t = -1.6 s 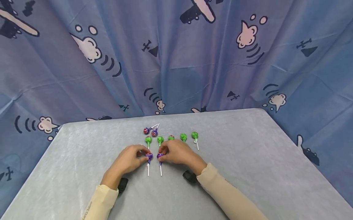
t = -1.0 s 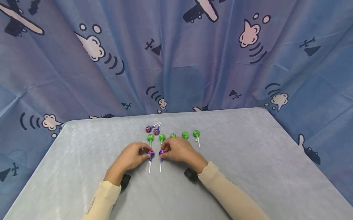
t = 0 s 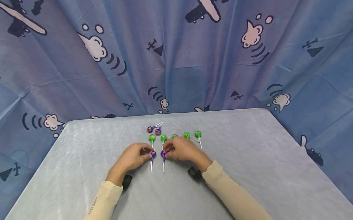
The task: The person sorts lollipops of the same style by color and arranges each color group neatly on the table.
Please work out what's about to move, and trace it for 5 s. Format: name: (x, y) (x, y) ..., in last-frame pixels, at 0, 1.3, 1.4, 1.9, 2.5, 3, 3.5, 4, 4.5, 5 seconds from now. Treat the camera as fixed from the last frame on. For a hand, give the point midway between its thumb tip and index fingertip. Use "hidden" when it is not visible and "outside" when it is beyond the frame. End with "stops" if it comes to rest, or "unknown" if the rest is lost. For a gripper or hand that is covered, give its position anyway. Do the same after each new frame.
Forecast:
purple lollipop: (158, 131) (158, 131) (158, 131) (158, 131) (161, 131) (161, 131) (162, 131) (166, 128) (174, 129) (183, 135)
right hand: (170, 153) (169, 145) (168, 140) (167, 126) (169, 129) (166, 130) (166, 132) (170, 128) (179, 130) (187, 136)

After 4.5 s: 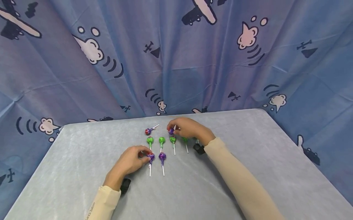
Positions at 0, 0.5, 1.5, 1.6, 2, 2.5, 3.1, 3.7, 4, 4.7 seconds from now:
purple lollipop: (172, 131) (181, 137) (180, 147) (180, 148) (177, 154) (178, 156) stops
right hand: (177, 132) (185, 138) (184, 146) (184, 147) (183, 152) (182, 153) (183, 153) (182, 154) (183, 153) (175, 138)

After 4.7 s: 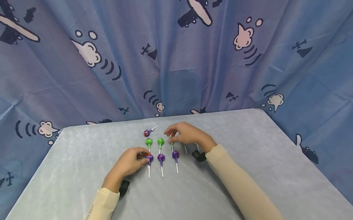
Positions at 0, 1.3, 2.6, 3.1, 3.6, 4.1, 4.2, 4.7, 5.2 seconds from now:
purple lollipop: (148, 133) (148, 134) (153, 130) (163, 130) (171, 138) (182, 144) (183, 145) (186, 150) (189, 152)
right hand: (173, 138) (157, 133) (157, 132) (167, 132) (175, 139) (186, 145) (188, 145) (190, 150) (192, 152)

